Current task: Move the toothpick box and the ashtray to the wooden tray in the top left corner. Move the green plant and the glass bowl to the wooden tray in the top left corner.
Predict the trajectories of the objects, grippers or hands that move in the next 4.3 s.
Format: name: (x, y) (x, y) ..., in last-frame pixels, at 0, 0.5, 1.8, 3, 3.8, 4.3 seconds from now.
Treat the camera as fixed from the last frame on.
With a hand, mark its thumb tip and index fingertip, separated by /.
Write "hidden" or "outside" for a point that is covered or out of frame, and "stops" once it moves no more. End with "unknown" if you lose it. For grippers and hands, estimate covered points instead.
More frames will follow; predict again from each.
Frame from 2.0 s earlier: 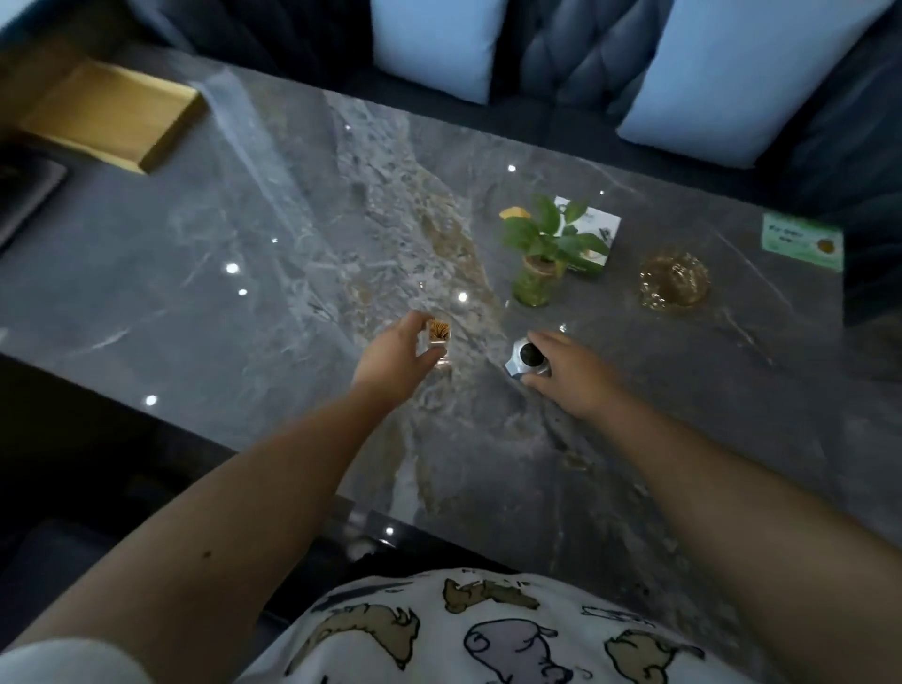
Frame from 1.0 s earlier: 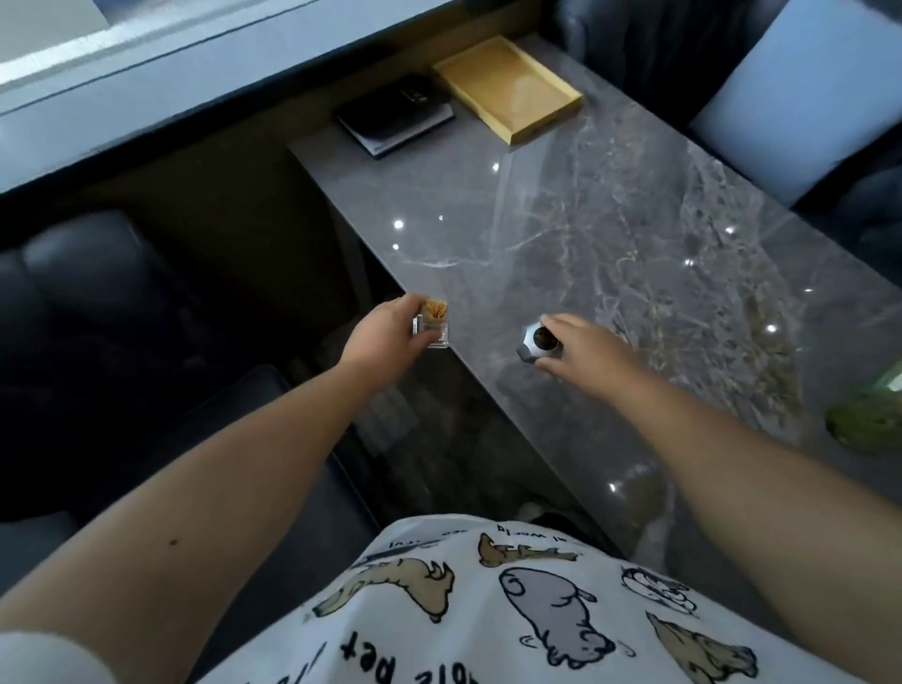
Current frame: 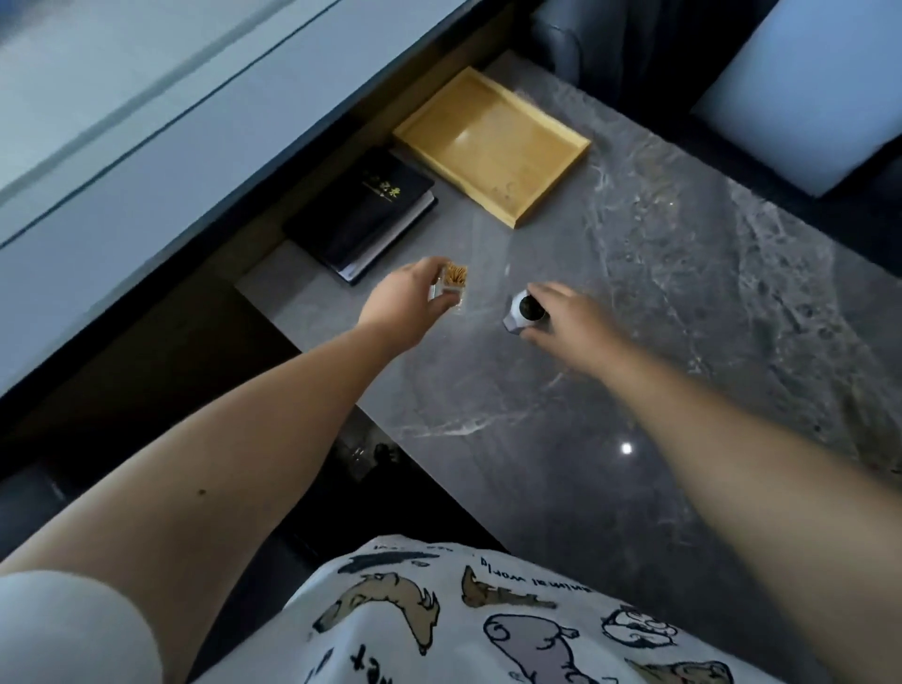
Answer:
clear toothpick box: (451, 282) (446, 161) (526, 110) stops
small silver faceted object with black top: (526, 310) (505, 201) (554, 145) stops
left hand: (455, 294)/(446, 266) (448, 170)/(454, 141) (525, 120)/(532, 102) (472, 203)/(488, 163) (574, 363)/(605, 331) (678, 496)/(703, 450)
right hand: (525, 334)/(532, 293) (495, 213)/(517, 184) (550, 151)/(573, 128) (499, 234)/(546, 212) (612, 411)/(671, 396) (733, 557)/(797, 541)

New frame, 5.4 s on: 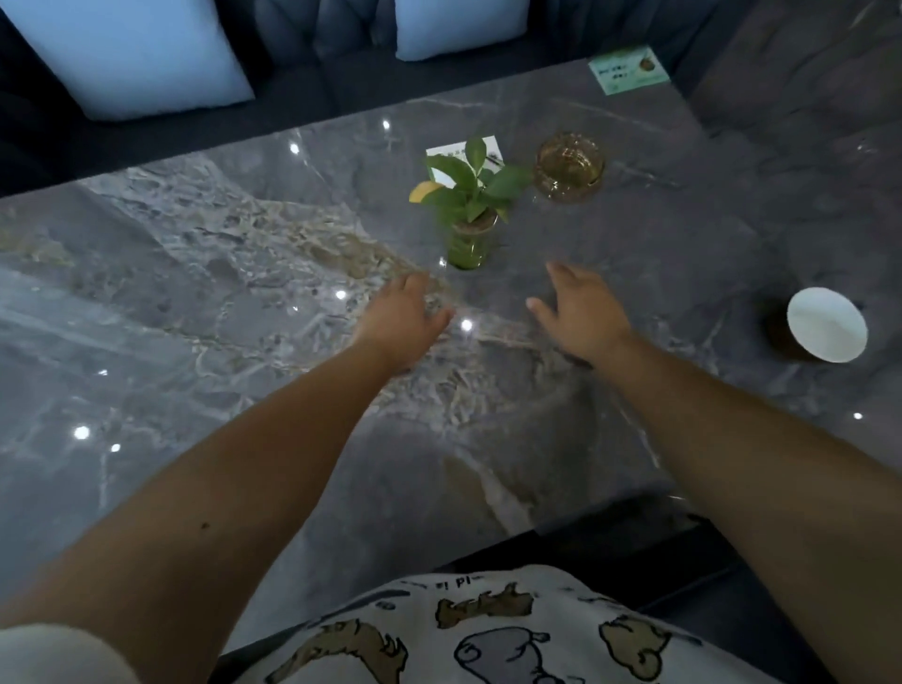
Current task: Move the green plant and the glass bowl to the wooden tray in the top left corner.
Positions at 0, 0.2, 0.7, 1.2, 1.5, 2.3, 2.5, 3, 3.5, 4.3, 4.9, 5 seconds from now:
green plant in glass vase: (472, 219) (472, 219) (472, 221) (476, 212) (468, 206) (343, 243) (269, 282) (43, 441) outside outside outside outside
amber glass bowl (ashtray): (568, 166) (568, 166) (568, 166) (569, 164) (566, 172) (446, 224) (381, 256) (211, 373) (47, 487) outside outside outside
left hand: (448, 305)/(423, 271) (466, 268)/(435, 233) (481, 251)/(459, 230) (484, 244)/(475, 226) (481, 230)/(464, 213) (365, 271)/(330, 251) (298, 310)/(255, 287) (95, 459)/(46, 437) outside outside outside outside
right hand: (532, 298)/(555, 262) (540, 257)/(562, 229) (573, 187)/(587, 194) (580, 181)/(583, 185) (587, 189)/(590, 191) (480, 216)/(478, 223) (411, 241)/(419, 253) (247, 351)/(258, 361) (77, 448)/(108, 456) (3, 402)/(31, 412) outside outside

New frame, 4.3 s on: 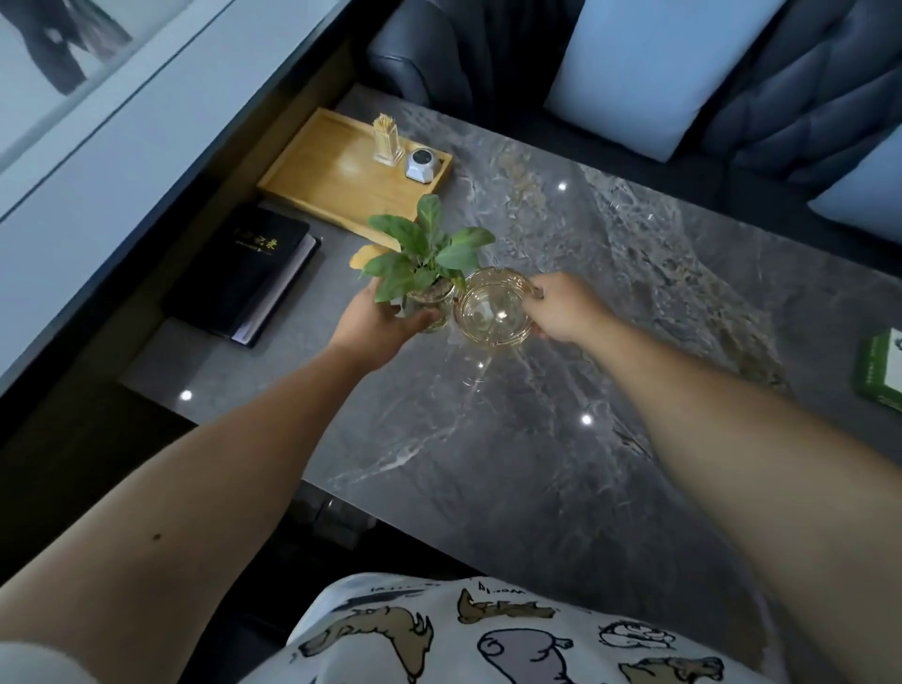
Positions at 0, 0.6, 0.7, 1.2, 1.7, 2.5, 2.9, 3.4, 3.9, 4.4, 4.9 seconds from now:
green plant in glass vase: (428, 282) (313, 174) (300, 160) (289, 146) (293, 141) (309, 125) (315, 115) (315, 99) (318, 95) stops
amber glass bowl (ashtray): (495, 307) (410, 228) (399, 213) (377, 195) (386, 203) (387, 203) (385, 200) (389, 205) (388, 204) (389, 206) (385, 199)
left hand: (439, 311)/(419, 279) (320, 202)/(315, 178) (306, 189)/(299, 163) (299, 169)/(292, 153) (303, 160)/(298, 148) (321, 145)/(313, 134) (325, 137)/(319, 127) (326, 120)/(316, 113) (325, 115)/(315, 108) (315, 115)/(304, 115) (335, 213)/(334, 170)
right hand: (525, 298)/(527, 314) (427, 219)/(439, 236) (423, 207)/(427, 227) (403, 193)/(395, 196) (410, 199)/(413, 209) (412, 199)/(420, 208) (414, 199)/(416, 208) (412, 195)/(419, 201) (412, 194)/(418, 203) (411, 194)/(426, 190) (387, 219)/(416, 196)

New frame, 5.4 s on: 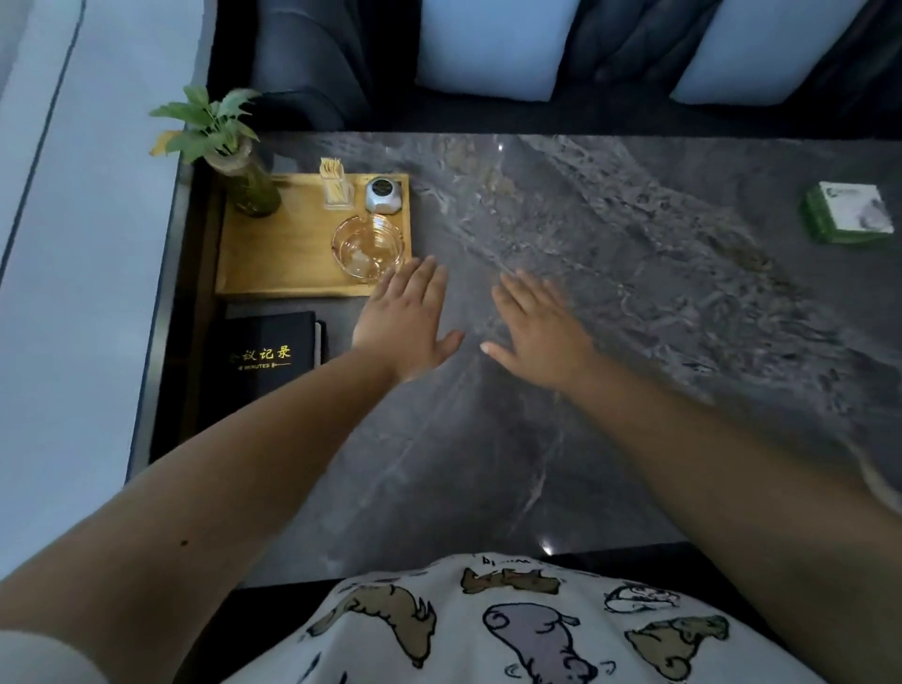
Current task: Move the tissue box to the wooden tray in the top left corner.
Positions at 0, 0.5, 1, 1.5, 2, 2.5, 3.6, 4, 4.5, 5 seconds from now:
white and green tissue box: (848, 212) (848, 212) (848, 212) (848, 212) (848, 212) (848, 212) outside outside (788, 312) (653, 349)
left hand: (462, 328)/(439, 265) (626, 359)/(603, 296) (759, 370)/(741, 305) (860, 373)/(845, 309) (879, 301)/(848, 257) (811, 270)/(776, 244) (813, 276)/(779, 249) (800, 320)/(762, 288) (700, 380)/(652, 346) (579, 449)/(520, 428)
right hand: (484, 343)/(498, 284) (657, 369)/(671, 314) (793, 380)/(812, 328) outside outside (858, 242)/(857, 211) (899, 301)/outside outside (804, 355)/(790, 294) (683, 391)/(655, 325)

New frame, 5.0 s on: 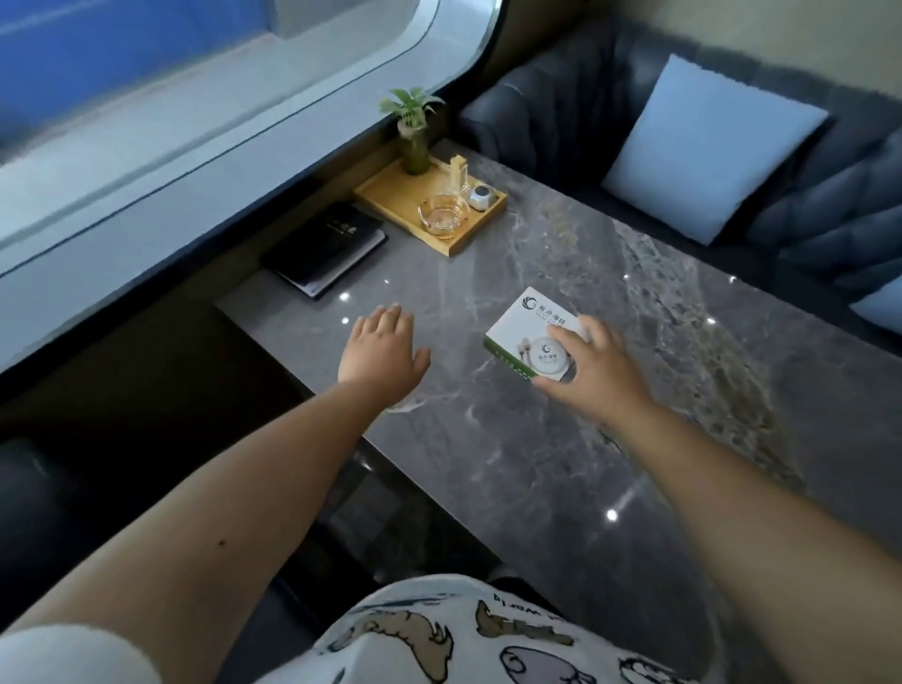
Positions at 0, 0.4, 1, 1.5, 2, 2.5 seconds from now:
white and green tissue box: (534, 337) (494, 294) (419, 210) (395, 174) (389, 181) (387, 180)
left hand: (425, 345)/(406, 309) (402, 303)/(377, 270) (356, 228)/(346, 216) (361, 241)/(354, 225) stops
right hand: (535, 382)/(554, 330) (500, 333)/(512, 287) (415, 237)/(435, 207) (395, 196)/(411, 171) (388, 204)/(404, 179) (379, 203)/(407, 169)

